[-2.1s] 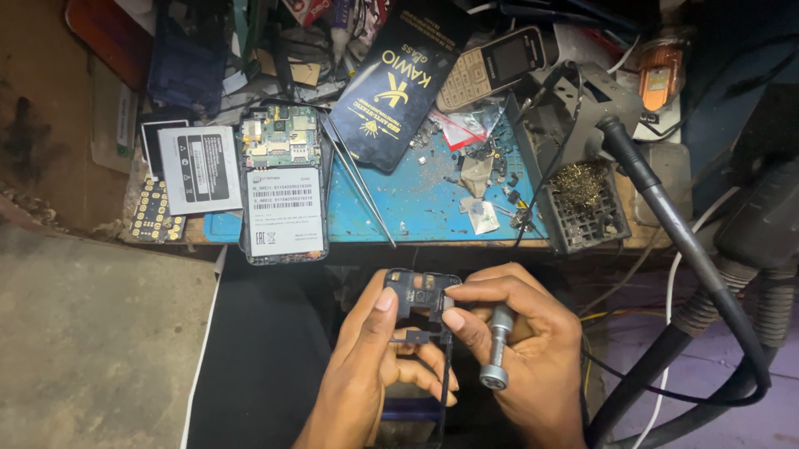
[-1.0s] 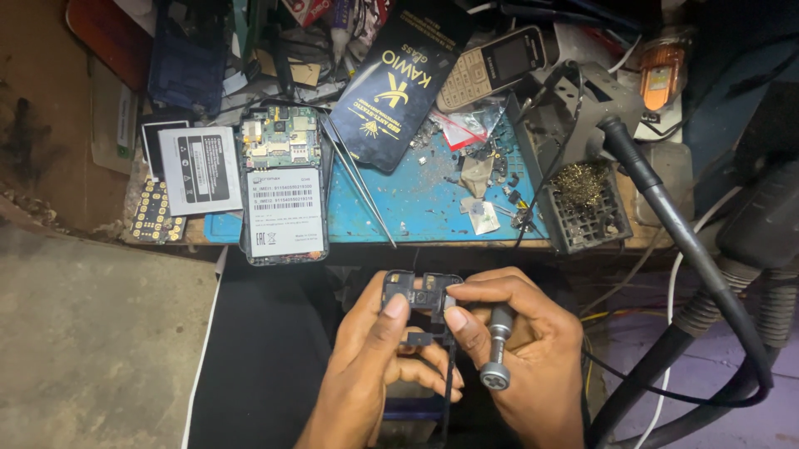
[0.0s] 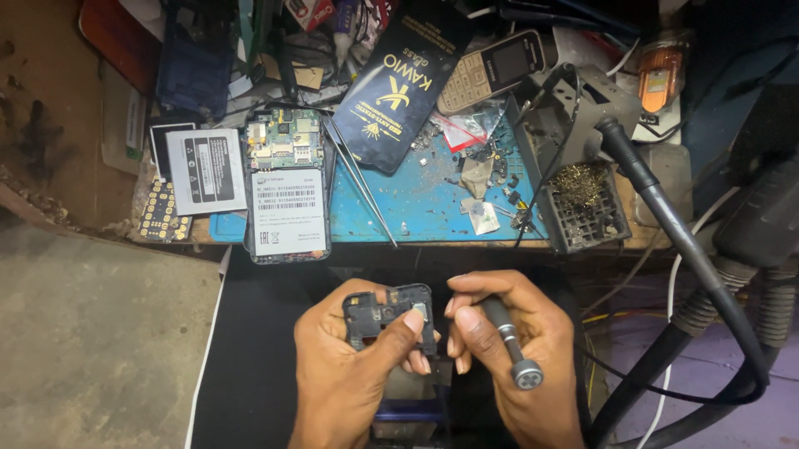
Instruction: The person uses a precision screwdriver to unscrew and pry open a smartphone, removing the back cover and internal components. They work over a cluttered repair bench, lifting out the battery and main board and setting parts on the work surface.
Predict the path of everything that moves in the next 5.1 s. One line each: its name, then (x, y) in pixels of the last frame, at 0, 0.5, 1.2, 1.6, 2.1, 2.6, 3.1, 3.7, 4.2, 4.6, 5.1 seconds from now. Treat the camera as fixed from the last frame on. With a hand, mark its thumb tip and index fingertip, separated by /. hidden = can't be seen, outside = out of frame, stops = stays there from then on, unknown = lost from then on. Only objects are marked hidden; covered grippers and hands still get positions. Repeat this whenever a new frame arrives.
silver precision screwdriver: (508, 334) (481, 348) (464, 338) (467, 332) (463, 332) (463, 330) (464, 328) (484, 331) (440, 337) (453, 332) (457, 333)
black plastic phone midframe: (392, 324) (384, 309) (373, 308) (372, 306) (369, 308) (369, 307) (371, 306) (377, 310) (383, 319) (385, 320) (388, 326)
left hand: (418, 312)/(411, 309) (387, 285)/(384, 268) (377, 287)/(370, 262) (373, 285)/(370, 252) (372, 285)/(367, 255) (372, 286)/(365, 246) (374, 287)/(369, 249) (379, 290)/(368, 251) (398, 304)/(395, 282) (393, 301)/(394, 278) (398, 306)/(401, 289)
right hand: (464, 309)/(455, 283) (425, 323)/(422, 333) (407, 323)/(408, 326) (411, 316)/(406, 320) (406, 317)/(405, 323) (408, 312)/(405, 320) (408, 313)/(407, 322) (427, 299)/(433, 276) (403, 316)/(409, 284) (410, 307)/(418, 295) (415, 302)/(420, 293)

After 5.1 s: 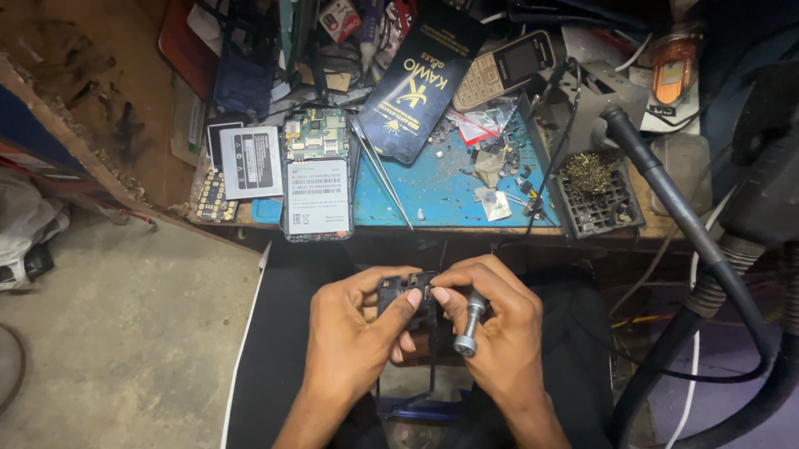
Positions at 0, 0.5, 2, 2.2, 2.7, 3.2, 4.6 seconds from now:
silver precision screwdriver: (473, 319) (475, 314) (490, 328) (490, 326) (465, 328) (463, 330) (473, 323)
black plastic phone midframe: (407, 312) (410, 311) (291, 351) (333, 317) (373, 304) (371, 305) (407, 298)
left hand: (417, 293)/(421, 279) (420, 297)/(426, 280) (298, 363)/(314, 295) (331, 317)/(344, 269) (388, 278)/(365, 259) (387, 281)/(373, 256) (364, 279)/(417, 259)
right hand: (433, 289)/(438, 280) (434, 293)/(447, 272) (448, 307)/(432, 294) (446, 302)/(432, 292) (413, 309)/(405, 291) (412, 315)/(406, 294) (421, 294)/(442, 282)

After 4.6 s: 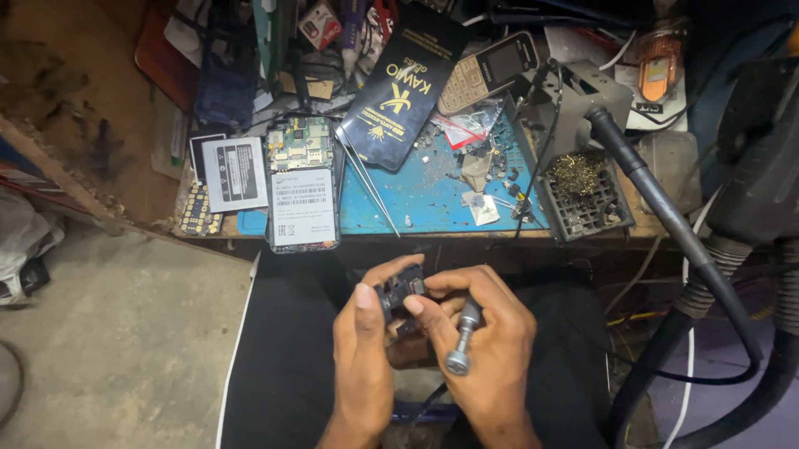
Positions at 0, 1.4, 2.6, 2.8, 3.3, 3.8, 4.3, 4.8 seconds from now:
black plastic phone midframe: (399, 304) (403, 307) (406, 310) (406, 311) (403, 314) (396, 317) (396, 317) (389, 319)
left hand: (354, 288)/(409, 265) (353, 282)/(415, 268) (356, 274)/(426, 271) (356, 275)/(428, 274) (406, 292)/(417, 256) (419, 299)/(420, 287) (414, 304)/(420, 282) (411, 296)/(417, 280)
right hand: (414, 300)/(435, 287) (421, 300)/(424, 274) (427, 302)/(430, 279) (428, 306)/(429, 283) (430, 311)/(431, 279) (430, 317)/(434, 276) (428, 317)/(430, 277) (425, 320)/(423, 280)

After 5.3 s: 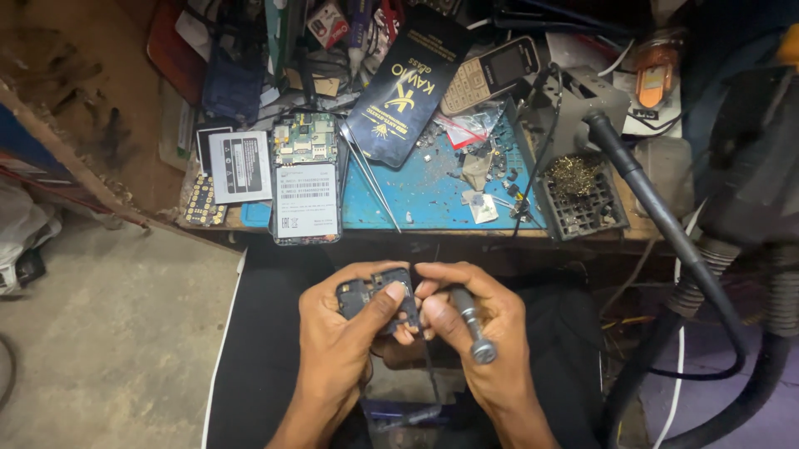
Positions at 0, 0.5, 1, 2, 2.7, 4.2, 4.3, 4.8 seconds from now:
silver precision screwdriver: (471, 319) (459, 330) (468, 328) (498, 315) (495, 145) (394, 219) (399, 220) (508, 310)
black plastic phone midframe: (381, 312) (359, 303) (371, 281) (413, 214) (411, 95) (412, 110) stops
opened smartphone with green board and white label: (306, 177) (306, 177) (306, 177) (306, 177) (306, 177) (326, 184) (324, 183) (399, 278)
left hand: (397, 287)/(404, 269) (366, 273)/(371, 259) (369, 276)/(373, 261) (385, 288)/(384, 255) (274, 252)/(256, 238) (326, 255)/(306, 229) (326, 259)/(304, 233) (307, 285)/(355, 231)
right hand: (428, 305)/(421, 272) (409, 314)/(400, 332) (415, 318)/(407, 323) (446, 296)/(431, 287) (441, 137)/(445, 119) (353, 202)/(370, 194) (355, 198)/(365, 193) (452, 290)/(439, 278)

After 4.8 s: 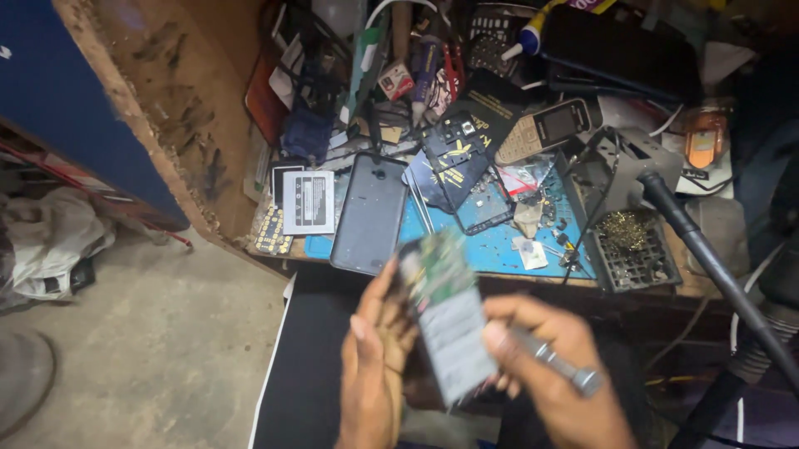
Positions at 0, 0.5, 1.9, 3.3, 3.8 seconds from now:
silver precision screwdriver: (549, 358) (543, 375) (533, 383) (507, 382) (514, 377)
opened smartphone with green board and white label: (447, 318) (418, 371) (429, 370) stops
left hand: (356, 317)/(400, 267) (364, 328)/(427, 293) (387, 319)/(453, 296) (384, 314)/(445, 293) (391, 317)/(451, 297)
right hand: (493, 333)/(477, 319) (599, 361)/(509, 337) (498, 369)/(501, 353) (474, 372)/(479, 340) (480, 362)/(487, 330)

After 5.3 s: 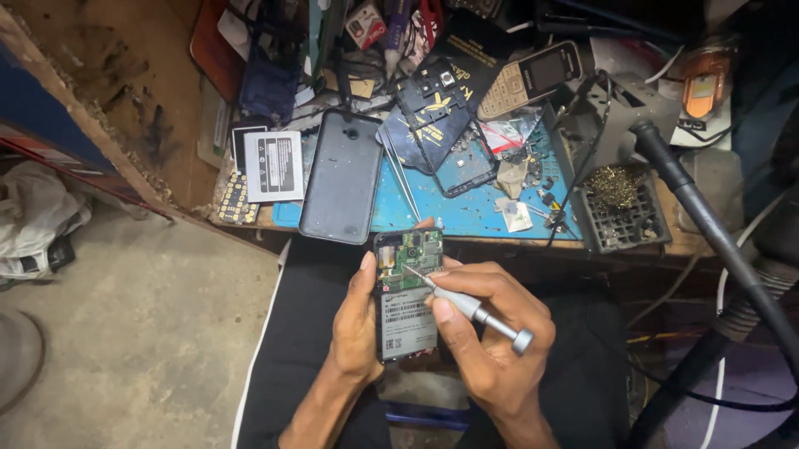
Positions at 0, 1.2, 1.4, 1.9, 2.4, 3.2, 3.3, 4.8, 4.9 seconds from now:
silver precision screwdriver: (472, 309) (484, 323) (483, 322) (481, 321) (482, 319) (477, 268) (478, 268) (550, 304) (550, 304)
opened smartphone with green board and white label: (408, 296) (421, 293) (421, 293) (418, 293) (419, 295) (437, 301) (437, 302) (405, 319) (406, 320)
left hand: (365, 254)/(424, 230) (375, 241)/(435, 210) (376, 241)/(437, 209) (368, 239)/(433, 210) (367, 242)/(433, 213) (419, 280)/(435, 225) (421, 285)/(436, 227) (356, 267)/(427, 245) (358, 272)/(430, 248)
right hand: (439, 302)/(439, 278) (452, 318)/(452, 290) (446, 318)/(449, 291) (446, 317)/(449, 287) (449, 317)/(448, 288) (420, 317)/(453, 255) (421, 319)/(452, 254) (552, 319)/(522, 279) (552, 316)/(522, 277)

